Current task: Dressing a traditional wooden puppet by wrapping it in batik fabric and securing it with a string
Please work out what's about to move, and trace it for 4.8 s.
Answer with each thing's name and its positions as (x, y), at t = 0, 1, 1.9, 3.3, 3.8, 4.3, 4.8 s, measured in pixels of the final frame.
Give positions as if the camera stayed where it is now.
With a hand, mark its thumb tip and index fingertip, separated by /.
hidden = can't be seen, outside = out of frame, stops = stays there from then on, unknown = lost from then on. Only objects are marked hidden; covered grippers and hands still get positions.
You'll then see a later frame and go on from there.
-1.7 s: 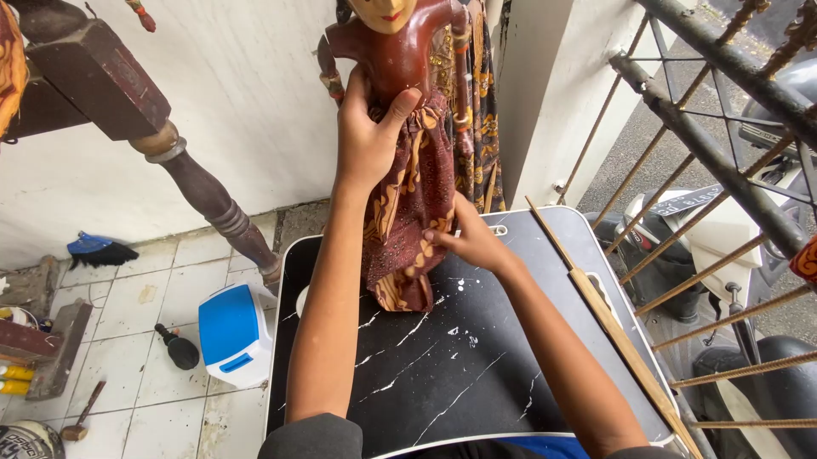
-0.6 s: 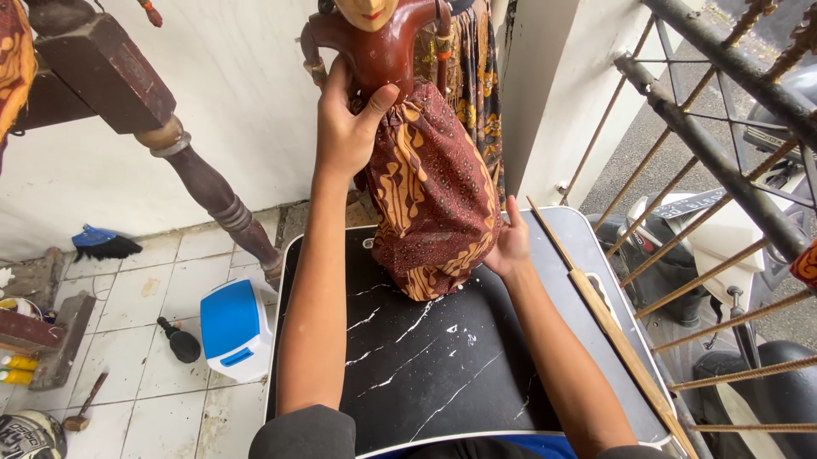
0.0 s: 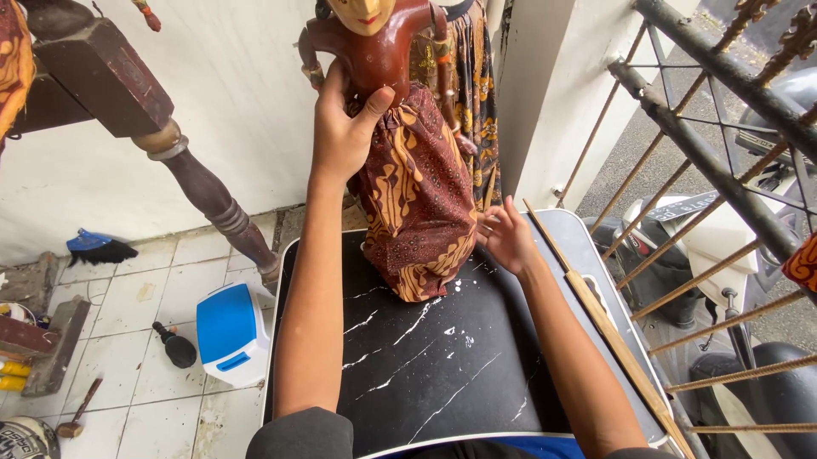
wooden puppet with maroon batik skirt: (408, 147) (416, 146) (410, 149) (405, 152) (403, 156) (429, 157) (422, 156)
left hand: (387, 91)/(369, 52) (394, 92)/(379, 60) (404, 93)/(386, 59) (391, 108)/(391, 79) (376, 112)/(385, 93) (424, 216)/(417, 188) (377, 260)/(366, 217)
right hand: (507, 196)/(488, 219) (491, 192)/(484, 207) (403, 200)/(436, 132) (395, 156)/(404, 128) (419, 120)/(445, 65) (407, 112)/(418, 83) (418, 106)/(432, 78)

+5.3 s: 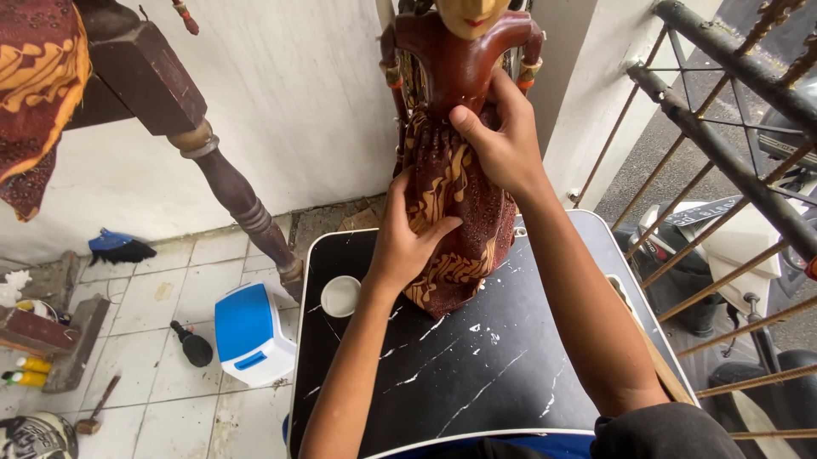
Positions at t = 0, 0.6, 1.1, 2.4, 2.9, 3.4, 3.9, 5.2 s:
wooden puppet with maroon batik skirt: (457, 156) (424, 111) (366, 26) outside outside outside outside outside
left hand: (456, 221)/(413, 169) (434, 144)/(378, 112) (380, 57)/(342, 37) outside outside outside outside outside
right hand: (453, 108)/(457, 71) (404, 55)/(412, 21) outside outside outside outside outside outside

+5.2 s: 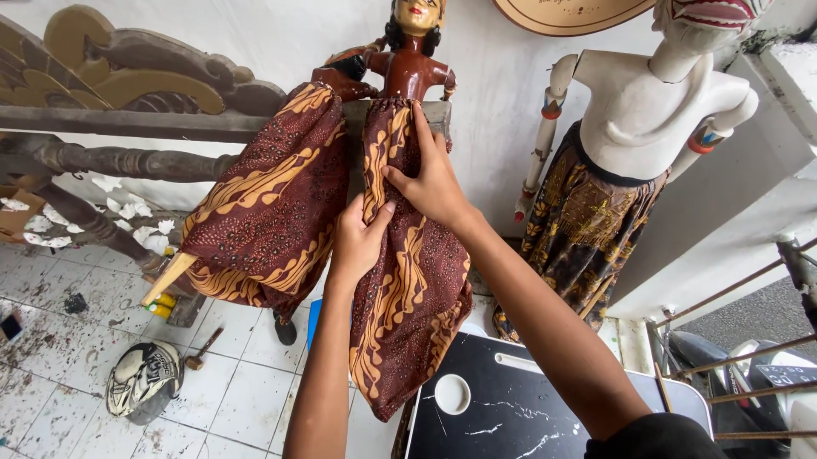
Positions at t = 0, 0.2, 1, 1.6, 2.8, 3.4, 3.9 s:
wooden puppet with maroon batik skirt: (402, 191) (403, 187) (421, 175) (420, 183) (423, 167) (438, 155) (445, 150)
left hand: (392, 197)/(389, 207) (391, 197)/(389, 204) (414, 172)/(408, 183) (419, 179)/(412, 187) (394, 163)/(400, 153) (413, 155)/(418, 133) (424, 145)/(425, 129)
right hand: (384, 167)/(417, 98) (382, 166)/(415, 96) (395, 127)/(431, 74) (397, 140)/(431, 80) (412, 154)/(441, 93) (426, 139)/(458, 76) (434, 132)/(468, 71)

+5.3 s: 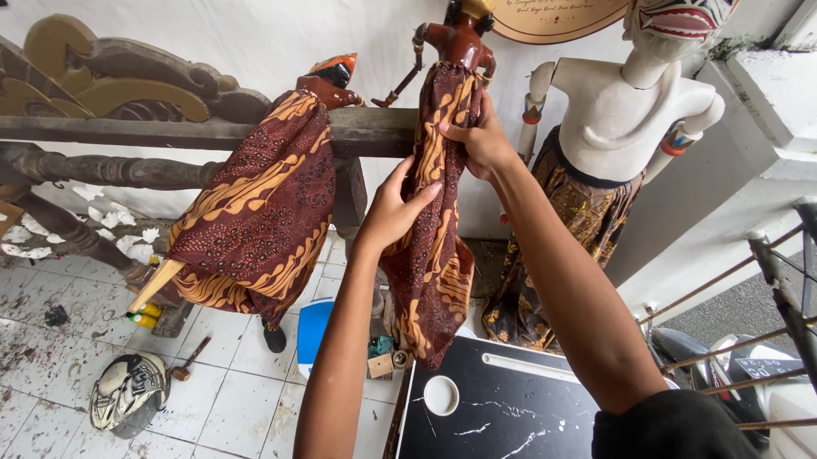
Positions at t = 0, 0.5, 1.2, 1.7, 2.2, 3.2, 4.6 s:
wooden puppet with maroon batik skirt: (440, 156) (436, 166) (399, 192) (401, 194) (403, 195) (404, 212) (387, 214)
left hand: (437, 184)/(425, 154) (428, 192)/(424, 166) (381, 213)/(376, 183) (385, 201)/(380, 175) (386, 190)/(379, 169) (388, 212)/(384, 197) (370, 193)/(354, 162)
right hand: (438, 127)/(462, 86) (425, 137)/(449, 88) (379, 156)/(407, 105) (380, 151)/(407, 107) (379, 144)/(397, 109) (376, 161)/(401, 115) (378, 156)/(394, 105)

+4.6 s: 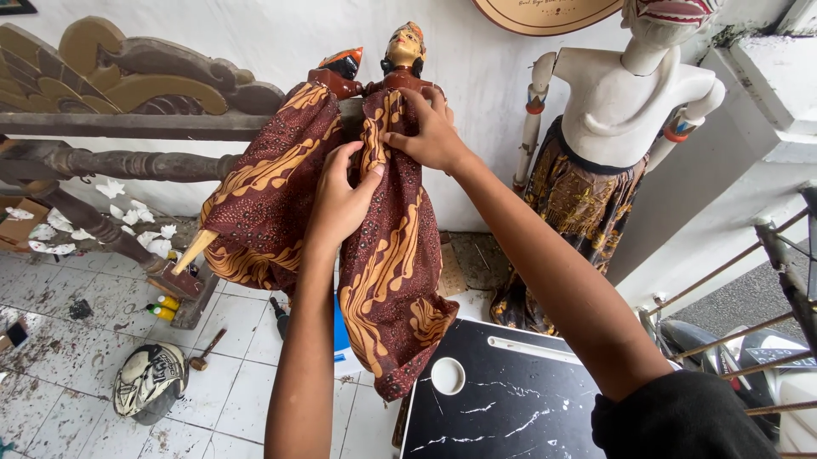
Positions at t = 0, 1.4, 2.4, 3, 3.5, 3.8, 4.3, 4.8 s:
left hand: (377, 169)/(362, 142) (382, 197)/(381, 197) (394, 201)/(372, 189) (382, 202)/(376, 197) (388, 219)/(374, 212) (395, 222)/(371, 213) (392, 221)/(361, 207) (375, 170)/(370, 152)
right hand: (384, 137)/(399, 90) (372, 161)/(396, 116) (366, 151)/(409, 103) (376, 168)/(410, 109) (378, 182)/(413, 119) (374, 180)/(409, 118) (382, 168)/(420, 121) (424, 143)/(445, 108)

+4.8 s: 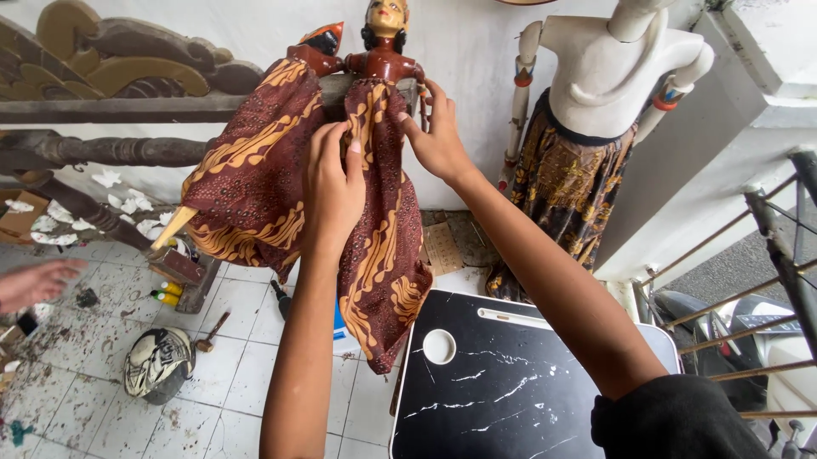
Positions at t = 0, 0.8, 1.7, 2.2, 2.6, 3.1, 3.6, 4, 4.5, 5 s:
left hand: (351, 142)/(346, 125) (626, 125)/(632, 112) (604, 283)/(606, 282) (590, 330)/(585, 340) (683, 380)/(680, 380) outside outside outside outside outside
right hand: (402, 115)/(423, 79) (712, 153)/(720, 126) (662, 307)/(659, 293) (686, 381)/(685, 362) (786, 445)/(788, 425) outside outside outside outside outside

